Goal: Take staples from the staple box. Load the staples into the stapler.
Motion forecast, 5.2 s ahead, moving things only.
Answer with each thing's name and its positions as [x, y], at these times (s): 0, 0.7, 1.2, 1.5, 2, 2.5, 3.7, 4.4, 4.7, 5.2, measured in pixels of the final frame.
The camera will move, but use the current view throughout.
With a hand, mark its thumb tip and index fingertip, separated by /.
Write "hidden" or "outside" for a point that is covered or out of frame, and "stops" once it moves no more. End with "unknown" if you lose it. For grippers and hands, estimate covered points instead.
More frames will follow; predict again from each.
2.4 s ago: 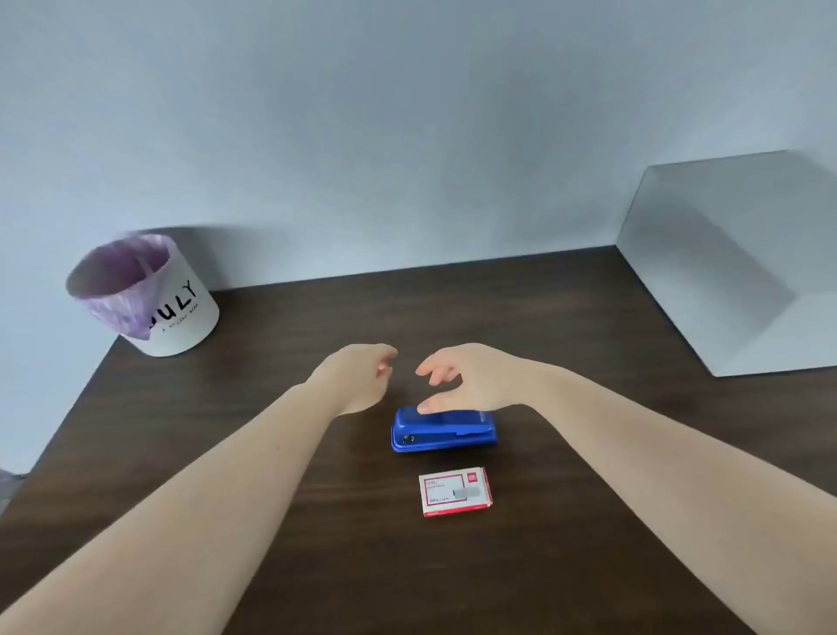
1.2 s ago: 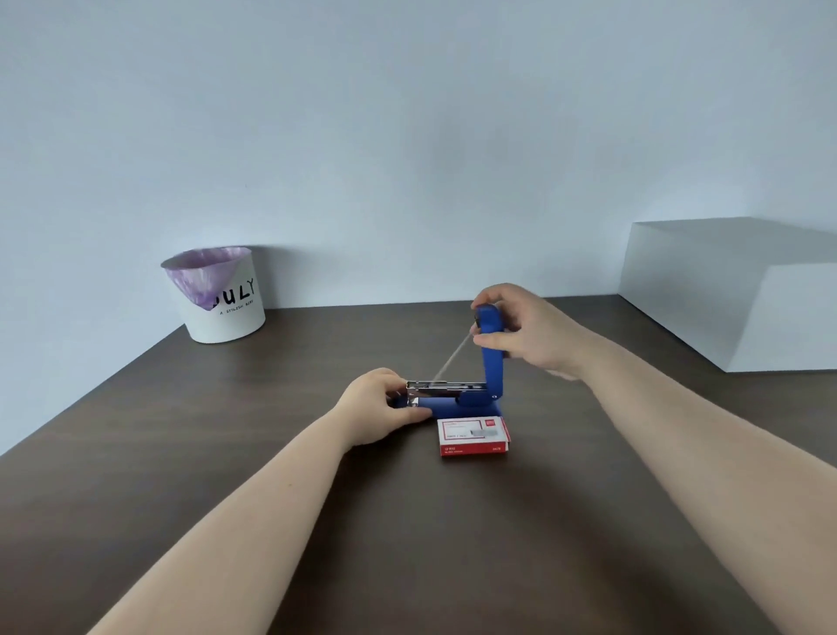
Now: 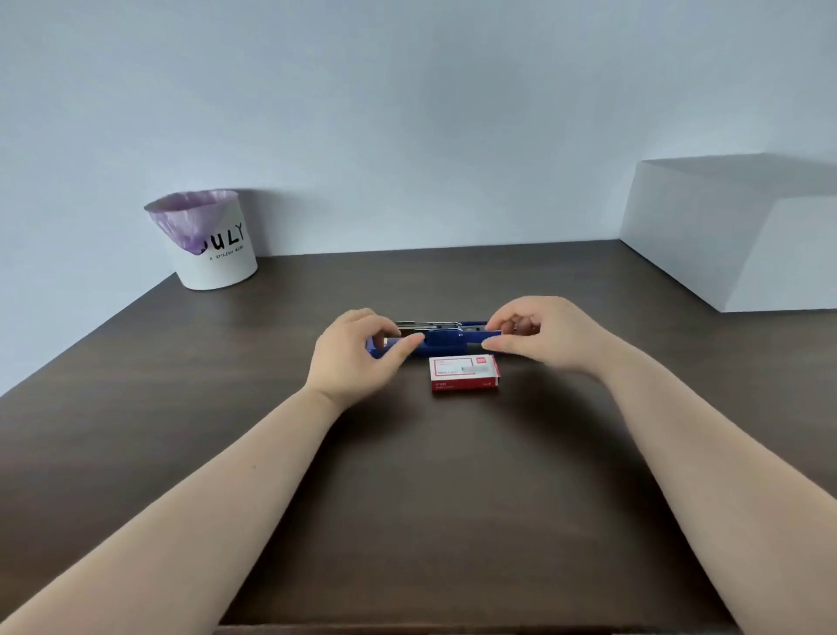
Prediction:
red and white staple box: [464, 372] [455, 365] [438, 354] [440, 360] [440, 361] [441, 362] [442, 367] stops
strip of metal staples: hidden hidden hidden [486, 370] [479, 369] [503, 345] [486, 326] [506, 298] [472, 302] [438, 290]
left hand: [418, 335]/[401, 337] [443, 381]/[437, 352] [421, 367]/[418, 334] [422, 375]/[423, 343] [425, 376]/[425, 346] [426, 375]/[426, 345] [432, 383]/[427, 352] [433, 382]/[428, 350] [432, 379]/[427, 347] [403, 360]/[400, 326]
right hand: [484, 343]/[486, 332] [487, 385]/[485, 353] [489, 375]/[486, 343] [488, 358]/[483, 359] [486, 364]/[477, 367] [513, 333]/[508, 343] [491, 329]/[486, 322] [513, 313]/[505, 288] [466, 309]/[467, 300] [432, 288]/[431, 294]

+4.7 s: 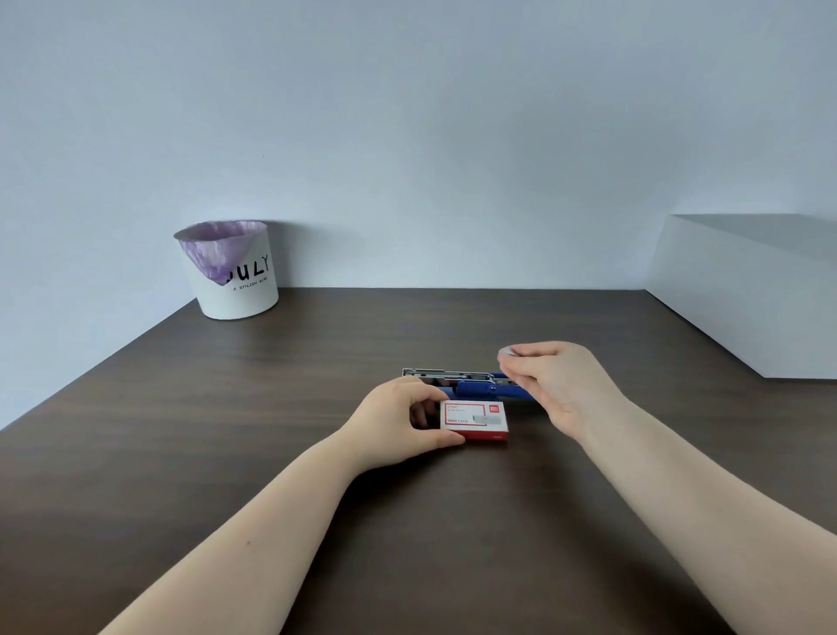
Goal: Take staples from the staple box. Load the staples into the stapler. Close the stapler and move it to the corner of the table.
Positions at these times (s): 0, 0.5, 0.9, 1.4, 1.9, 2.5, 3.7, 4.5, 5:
blue stapler: [466, 385] [466, 385] [466, 385] [440, 392] [439, 392] [439, 393] [432, 394] [450, 391] [453, 391]
strip of metal staples: [507, 354] [471, 339] [446, 346] [432, 372] [432, 372] [424, 373] hidden hidden hidden
left hand: [464, 436]/[458, 399] [436, 414]/[432, 376] [410, 385]/[403, 361] [412, 410]/[407, 375] [413, 405]/[408, 379] [411, 405]/[407, 378] stops
right hand: [501, 361]/[502, 352] [466, 337]/[464, 342] [439, 350]/[434, 340] [430, 364]/[435, 371] [434, 361]/[439, 369] [430, 364]/[436, 367] [419, 377]/[411, 368] [528, 389]/[527, 381] [506, 347]/[494, 303]

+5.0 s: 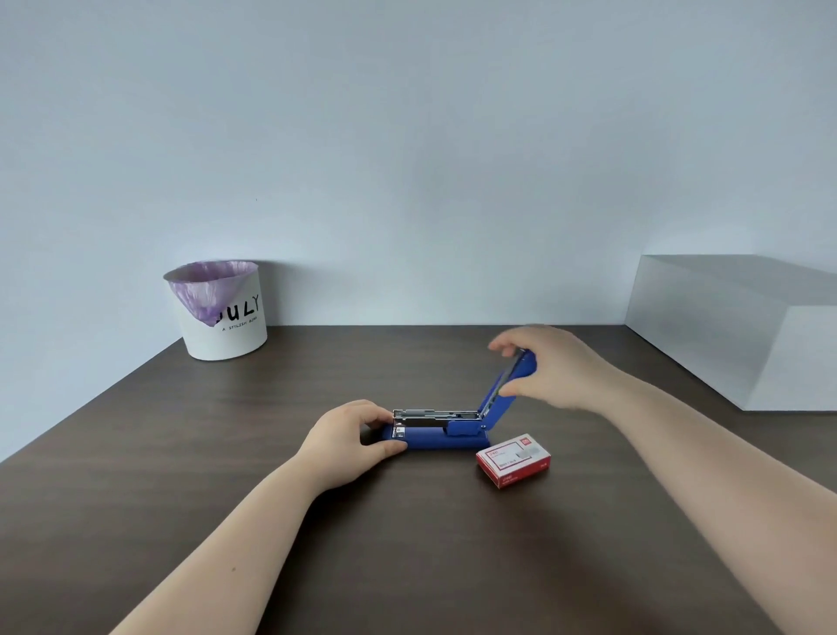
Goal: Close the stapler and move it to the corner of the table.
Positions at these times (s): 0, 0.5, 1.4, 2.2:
blue stapler: [447, 431] [437, 423] [569, 366] [633, 328]
left hand: [404, 442]/[399, 420] [404, 440]/[396, 413] [474, 378]/[466, 384] [592, 357]/[580, 363]
right hand: [500, 387]/[486, 343] [439, 416]/[427, 394] [589, 370]/[598, 378] [657, 338]/[653, 334]

